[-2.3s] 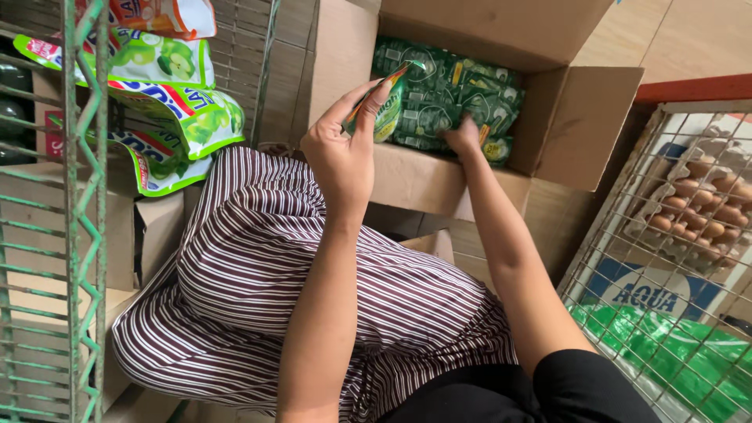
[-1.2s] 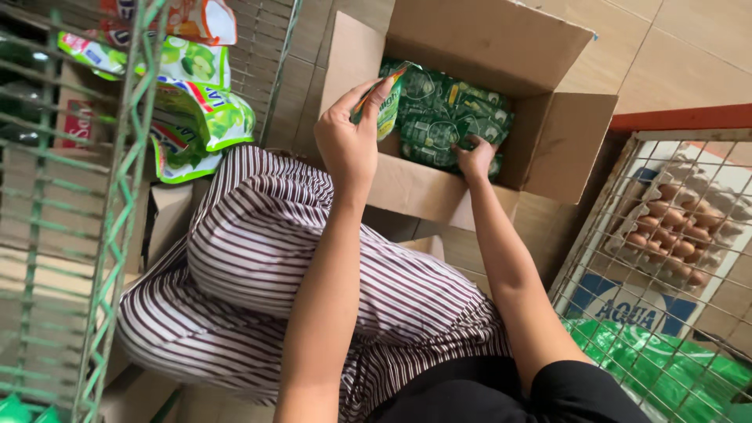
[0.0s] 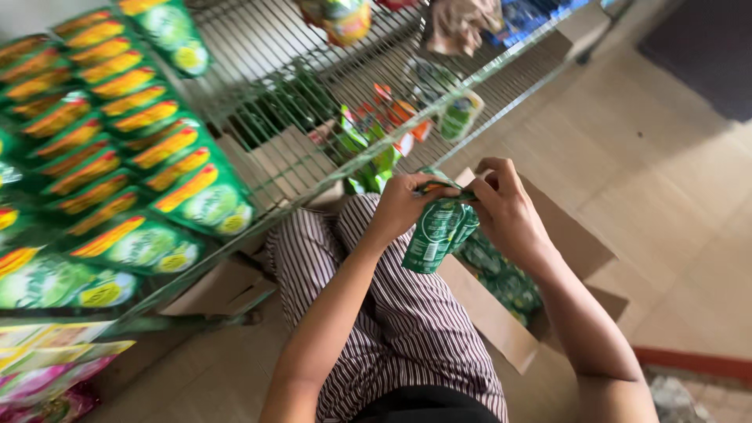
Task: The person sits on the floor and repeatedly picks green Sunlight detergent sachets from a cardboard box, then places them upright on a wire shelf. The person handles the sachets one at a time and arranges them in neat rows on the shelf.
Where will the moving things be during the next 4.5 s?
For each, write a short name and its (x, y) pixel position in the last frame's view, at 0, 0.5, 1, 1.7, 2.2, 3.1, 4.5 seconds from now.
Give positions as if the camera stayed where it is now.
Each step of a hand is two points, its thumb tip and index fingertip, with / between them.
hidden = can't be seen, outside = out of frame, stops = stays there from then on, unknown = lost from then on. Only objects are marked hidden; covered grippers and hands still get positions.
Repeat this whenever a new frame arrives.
bunch of green Sunlight sachets: (439, 228) (387, 74) (430, 75) (421, 71) stops
green Sunlight sachet: hidden hidden hidden (423, 119) (373, 124) (315, 175) (328, 172)
left hand: (454, 195)/(455, 186) (306, 128)/(292, 97) (353, 136)/(325, 116) (349, 142)/(331, 125) (372, 182)/(385, 170) (336, 200)/(354, 208) (317, 132)/(331, 133)
right hand: (471, 208)/(469, 191) (429, 68)/(430, 61) (462, 82)/(464, 96) (443, 119)/(450, 107) (407, 78)/(411, 66) (371, 170)/(366, 161) (365, 114)/(374, 126)

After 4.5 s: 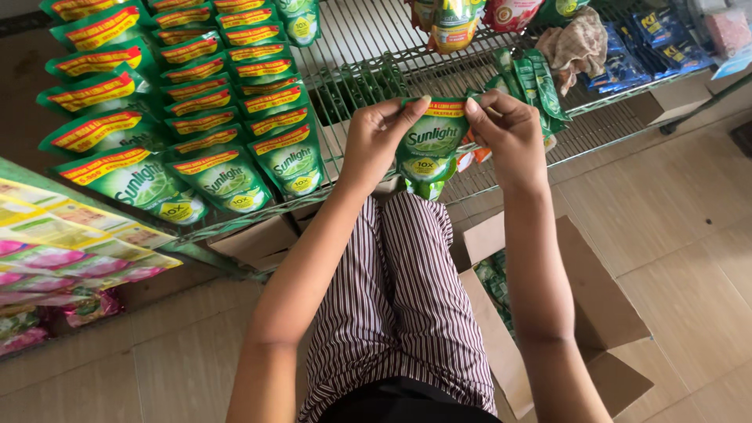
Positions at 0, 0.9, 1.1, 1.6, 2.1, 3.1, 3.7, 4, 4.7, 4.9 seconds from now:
green Sunlight sachet: (431, 139) (377, 111) (363, 56) (302, 10) (295, 5) (301, 7) stops
green Sunlight sachet: (486, 107) (486, 107) (486, 107) (486, 107) (486, 107) (486, 107) (454, 113) (407, 135) (406, 158) (413, 168)
left hand: (423, 105)/(431, 112) (350, 93)/(360, 105) (360, 116)/(340, 89) (351, 116)/(328, 86) (353, 114)/(330, 86) (379, 126)/(378, 92) (380, 131)/(382, 110) (380, 154)/(388, 157) (397, 193)/(403, 205) (391, 191)/(408, 199)
right hand: (467, 103)/(471, 117) (403, 124)/(399, 121) (389, 82)/(386, 81) (324, 29)/(321, 29) (319, 25)/(315, 24) (459, 123)/(457, 108) (476, 120)/(468, 105) (437, 141)/(429, 130) (441, 175)/(438, 175) (451, 182)/(446, 183)

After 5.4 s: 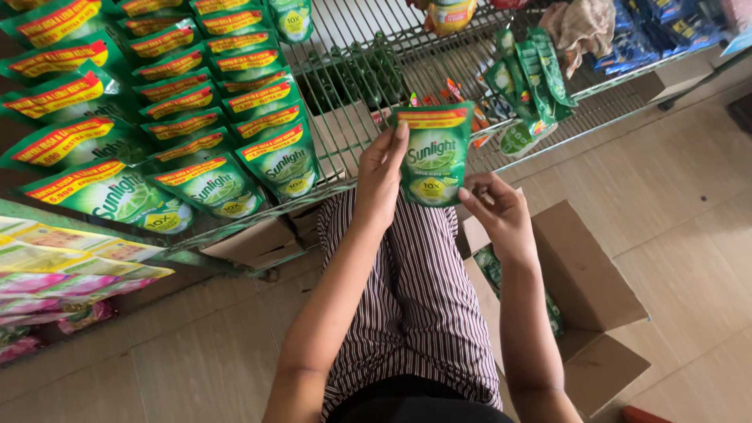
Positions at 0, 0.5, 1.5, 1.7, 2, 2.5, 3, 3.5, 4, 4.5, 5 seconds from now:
green Sunlight sachet: (434, 154) (429, 120) (320, 14) (304, 10) (296, 14) (296, 1) stops
green Sunlight sachet: hidden hidden hidden hidden hidden hidden hidden (567, 67) (560, 83) (460, 117) (420, 99)
left hand: (401, 134)/(418, 129) (403, 104)/(415, 111) (356, 117)/(323, 91) (358, 116)/(324, 91) (356, 113)/(321, 90) (358, 112)/(325, 85) (412, 123)/(401, 87) (426, 131)/(424, 100) (425, 133)/(416, 104) (424, 141)/(427, 118) (398, 126)/(396, 107)
right hand: (460, 195)/(462, 187) (449, 144)/(448, 125) (340, 27)/(340, 26) (322, 23)/(321, 22) (318, 27)/(317, 26) (344, 52)/(341, 40) (464, 122)/(464, 111) (536, 120)/(558, 102) (587, 79)/(584, 67) (473, 84)/(476, 78) (412, 73)/(410, 56)

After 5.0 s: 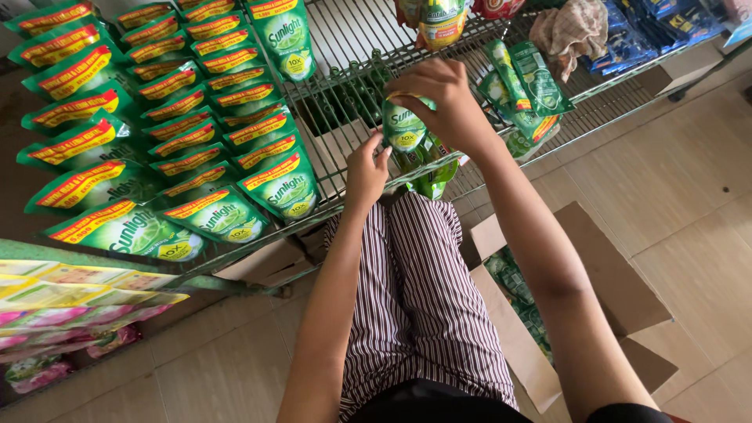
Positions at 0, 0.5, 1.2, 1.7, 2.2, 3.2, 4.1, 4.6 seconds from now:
green Sunlight sachet: (407, 122) (411, 114) (410, 109) (411, 115) (366, 103) (285, 56) (292, 54) (292, 54)
left hand: (389, 148)/(385, 130) (382, 152)/(382, 132) (376, 159)/(380, 140) (379, 157)/(381, 138) (343, 160)/(326, 131) (341, 158)/(317, 130) (357, 151)/(336, 117) (365, 151)/(361, 124)
right hand: (394, 103)/(389, 88) (427, 149)/(428, 135) (425, 142)/(429, 132) (425, 141)/(425, 125) (391, 116)/(390, 113) (308, 75)/(308, 73) (410, 122)/(413, 98) (515, 107)/(518, 94)

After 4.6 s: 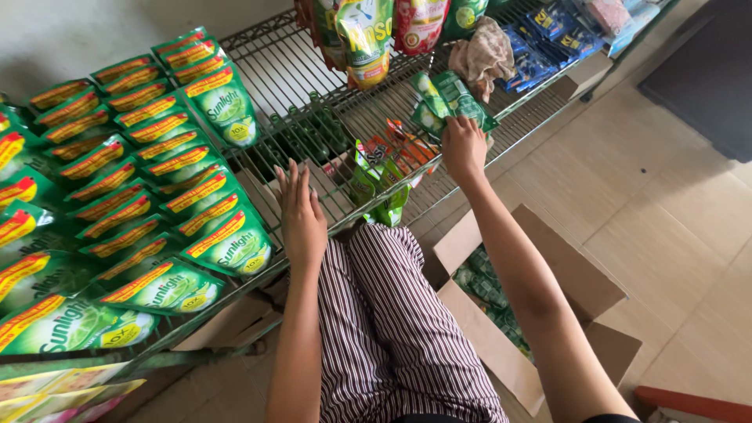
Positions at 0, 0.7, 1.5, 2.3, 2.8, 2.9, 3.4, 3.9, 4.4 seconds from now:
green Sunlight sachet: hidden (425, 126) (326, 193) (322, 202) (315, 206) stops
left hand: (313, 191)/(304, 167) (314, 188)/(297, 171) (340, 232)/(351, 234) (333, 224)/(348, 229) (331, 227)/(346, 227) (330, 228)/(346, 231) (331, 233)/(345, 241) (321, 233)/(338, 238) (324, 234)/(337, 243)
right hand: (446, 128)/(446, 116) (453, 94)/(439, 85) (370, 196)/(360, 176) (367, 205)/(363, 194) (360, 206)/(354, 197) (361, 206)/(355, 196) (363, 202)/(357, 195) (358, 213)/(349, 201) (357, 218)/(352, 205)

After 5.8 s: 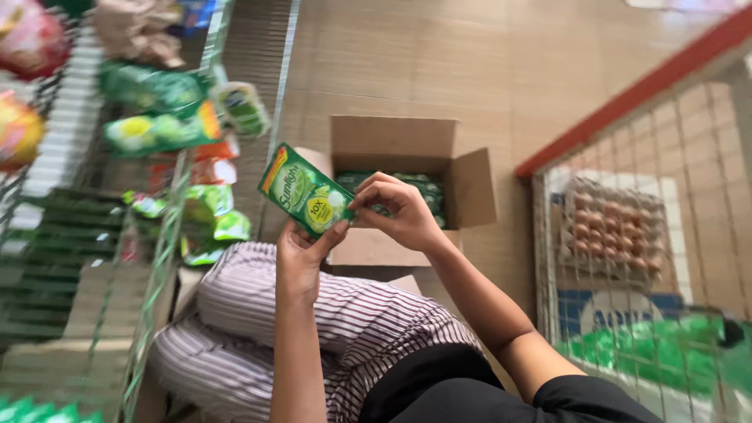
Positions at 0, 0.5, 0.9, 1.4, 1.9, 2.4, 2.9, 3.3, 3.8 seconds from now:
green Sunlight sachet: (307, 193) (378, 161) (373, 165) (360, 173) (370, 162) (237, 202) (76, 308) (46, 333) outside
left hand: (343, 227)/(326, 206) (407, 207)/(380, 173) (403, 212)/(384, 182) (385, 216)/(365, 184) (368, 194)/(352, 169) (212, 209)/(217, 196) (13, 310)/(33, 289) outside outside
right hand: (359, 213)/(354, 204) (417, 204)/(411, 191) (415, 203)/(414, 201) (408, 192)/(399, 171) (393, 164)/(393, 168) (256, 183)/(249, 176) (63, 264)/(75, 263) (46, 285)/(50, 279) (51, 279)/(43, 276)

